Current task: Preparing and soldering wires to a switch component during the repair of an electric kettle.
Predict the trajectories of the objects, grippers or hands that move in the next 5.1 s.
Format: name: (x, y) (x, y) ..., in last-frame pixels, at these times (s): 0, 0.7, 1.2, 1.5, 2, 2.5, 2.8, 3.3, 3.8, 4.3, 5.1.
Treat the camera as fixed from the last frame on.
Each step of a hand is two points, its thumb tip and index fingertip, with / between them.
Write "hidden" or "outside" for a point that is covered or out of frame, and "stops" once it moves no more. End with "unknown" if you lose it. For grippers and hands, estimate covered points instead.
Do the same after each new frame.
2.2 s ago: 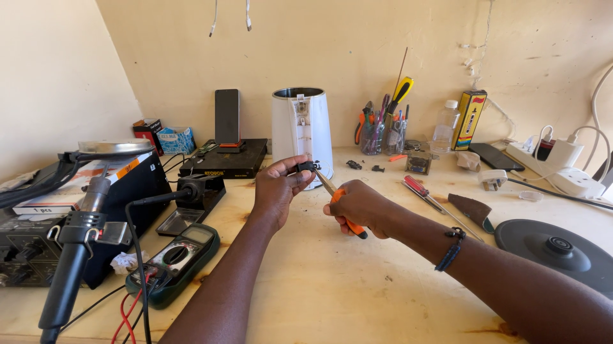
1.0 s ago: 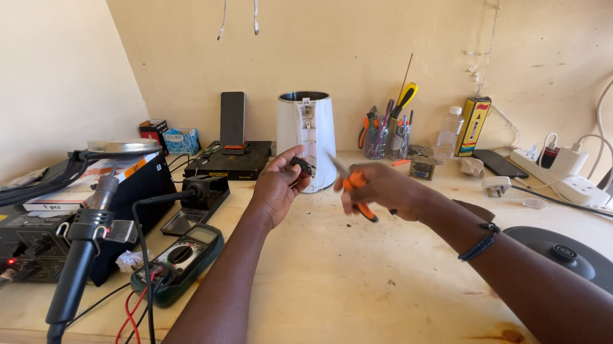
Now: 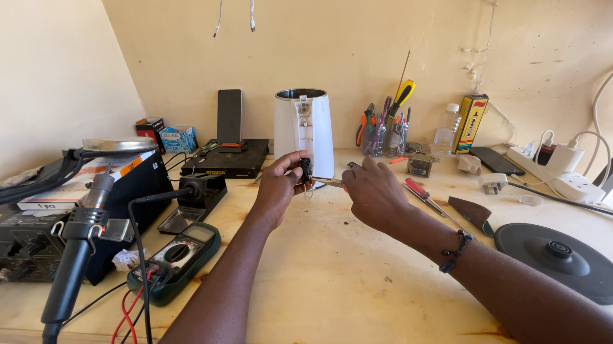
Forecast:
orange-handled needle-nose pliers: (343, 185) (342, 188) (342, 191) (341, 192) (345, 191) (364, 194) (373, 198) (395, 210) stops
black kettle switch with white wires: (306, 170) (308, 171) (308, 171) (308, 171) (303, 171) (307, 172) (312, 176) (315, 178) (315, 178) (313, 177) (319, 178)
left hand: (297, 171)/(308, 153) (300, 172)/(312, 155) (300, 173)/(312, 155) (301, 171)/(313, 155) (295, 168)/(305, 154) (305, 168)/(309, 157) (308, 167)/(308, 161) (313, 169)/(312, 163) (312, 169)/(310, 162) (310, 165)/(304, 162) (314, 167)/(308, 166)
right hand: (363, 193)/(354, 185) (361, 194)/(354, 190) (354, 200)/(352, 196) (350, 200)/(350, 196) (352, 200)/(350, 190) (358, 202)/(377, 198) (326, 188)/(327, 185) (324, 197)/(323, 201) (328, 193)/(325, 198) stops

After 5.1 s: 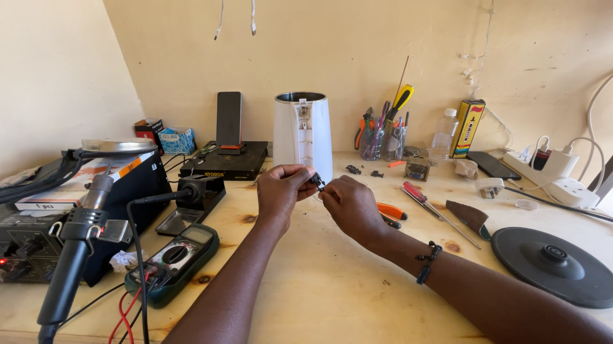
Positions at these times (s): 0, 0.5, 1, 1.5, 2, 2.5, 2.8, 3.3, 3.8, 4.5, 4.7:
black kettle switch with white wires: (317, 181) (320, 184) (318, 197) (333, 202) (333, 213) (337, 210) stops
bundle of solder wire: (261, 174) (261, 174) (261, 174) (261, 174) (261, 174) (261, 174) (261, 174) (263, 176) (292, 148) (297, 162) (281, 159)
left hand: (313, 169)/(307, 169) (320, 172)/(312, 172) (319, 187)/(312, 186) (338, 205)/(334, 194) (309, 200)/(313, 197) (269, 170)/(275, 166) (243, 178)/(251, 176) (256, 187)/(250, 188) (270, 160)/(272, 160) (296, 170)/(303, 169) (284, 164)/(290, 164)
right hand: (325, 192)/(325, 199) (328, 190)/(328, 194) (334, 200)/(330, 201) (341, 207)/(330, 186) (346, 212)/(338, 205) (350, 204)/(338, 198) (360, 187)/(348, 186) (356, 166)/(348, 166) (310, 150)/(305, 138) (319, 163)/(312, 152) (324, 161)/(315, 151)

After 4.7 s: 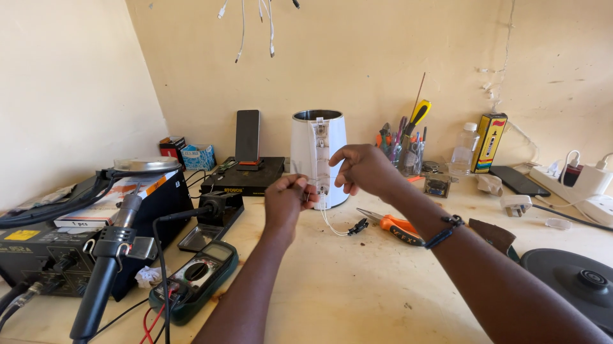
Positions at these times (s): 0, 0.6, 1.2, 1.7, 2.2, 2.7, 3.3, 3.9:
bundle of solder wire: (298, 177) (281, 174) (308, 170) (334, 185) (342, 179) (325, 170) (331, 178) (322, 189)
left hand: (300, 180)/(307, 180) (282, 181)/(286, 178) (309, 177)/(318, 181) (327, 193)/(333, 196) (338, 187)/(344, 189) (320, 177)/(327, 178) (329, 184)/(339, 178) (319, 188)/(324, 190)
right hand: (340, 178)/(331, 168) (388, 138)/(383, 129) (332, 180)/(325, 174) (334, 176)/(331, 175) (350, 161)/(342, 158) (335, 175)/(330, 172) (345, 164)/(335, 160) (332, 200)/(327, 199)

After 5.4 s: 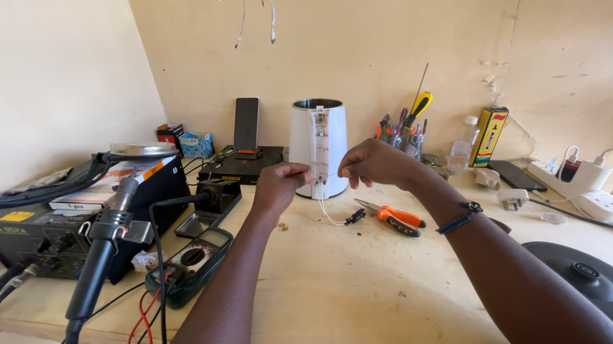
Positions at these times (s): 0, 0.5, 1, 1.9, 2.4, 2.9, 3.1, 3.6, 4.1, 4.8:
bundle of solder wire: (314, 176) (299, 163) (308, 162) (327, 177) (328, 174) (343, 191) (341, 191) (324, 180) (343, 179) (333, 195)
left hand: (313, 177)/(309, 166) (309, 176)/(304, 152) (321, 172)/(316, 157) (320, 182)/(326, 178) (323, 173)/(330, 175) (337, 181)/(340, 183) (334, 185)/(336, 185) (319, 180)/(317, 175) (333, 177)/(341, 170) (323, 189)/(332, 192)
right hand: (346, 171)/(338, 174) (331, 173)/(322, 182) (315, 184)/(315, 184) (338, 181)/(335, 177) (339, 177)/(333, 176) (349, 174)/(345, 172) (347, 168)/(341, 169) (338, 177)/(334, 179) (348, 185)/(342, 182) (341, 188)/(339, 188)

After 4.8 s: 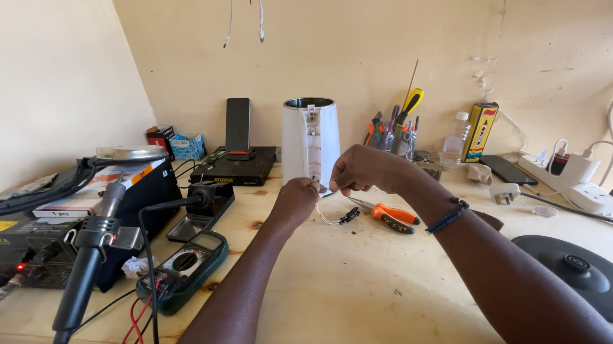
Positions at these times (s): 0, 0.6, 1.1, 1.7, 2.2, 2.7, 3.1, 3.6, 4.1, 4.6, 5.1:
bundle of solder wire: (326, 194) (341, 188) (319, 188) (281, 160) (303, 171) (287, 171) (287, 172) hidden hidden hidden (329, 222)
black corded soldering iron: (182, 202) (182, 202) (182, 202) (182, 202) (182, 202) (182, 202) (182, 202) (185, 204) (215, 113) (429, 112) (396, 158)
left hand: (316, 188)/(324, 191) (338, 185)/(341, 187) (316, 184)/(321, 188) (271, 159)/(279, 152) (294, 163)/(304, 166) (276, 158)/(288, 162) (275, 160)/(286, 165) (320, 203)/(322, 196) (318, 189)/(323, 186) (307, 175)/(310, 175) (331, 216)/(336, 218)
right hand: (333, 187)/(331, 187) (343, 173)/(339, 175) (337, 180)/(337, 183) (335, 186)/(330, 186) (347, 161)/(342, 158) (349, 165)/(342, 156) (350, 151)/(347, 143) (195, 221)/(186, 193) (194, 121)/(193, 117) (434, 96)/(421, 111) (390, 159)/(391, 155)

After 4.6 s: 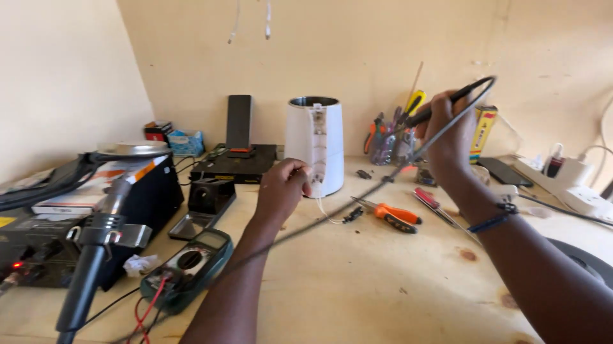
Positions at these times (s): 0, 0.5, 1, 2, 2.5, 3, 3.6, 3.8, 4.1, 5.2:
bundle of solder wire: hidden (329, 219) (295, 233) stops
black corded soldering iron: (431, 112) (395, 157) (428, 138) (427, 125) (336, 174) (329, 184) (326, 185) (328, 185) (333, 178) (321, 189)
dark brown sandpaper piece: (486, 222) (486, 222) (435, 206) (328, 172) (285, 213) (292, 213) (291, 213) (290, 210) (292, 213) (291, 216)
left hand: (309, 171)/(312, 172) (333, 212)/(337, 215) (419, 193)/(420, 194) (324, 164)/(320, 159) (277, 201)/(274, 196) (291, 200)/(290, 198) (286, 202)/(286, 197) (280, 200)/(281, 196) (283, 202)/(283, 197) (286, 202)/(290, 198)
right hand: (437, 96)/(424, 110) (391, 157)/(392, 154) (436, 135)/(436, 130) (420, 122)/(429, 121) (329, 173)/(327, 177) (309, 197)/(318, 189) (311, 198)/(318, 189) (316, 192)/(321, 184) (320, 185)/(329, 180) (312, 198)/(315, 192)

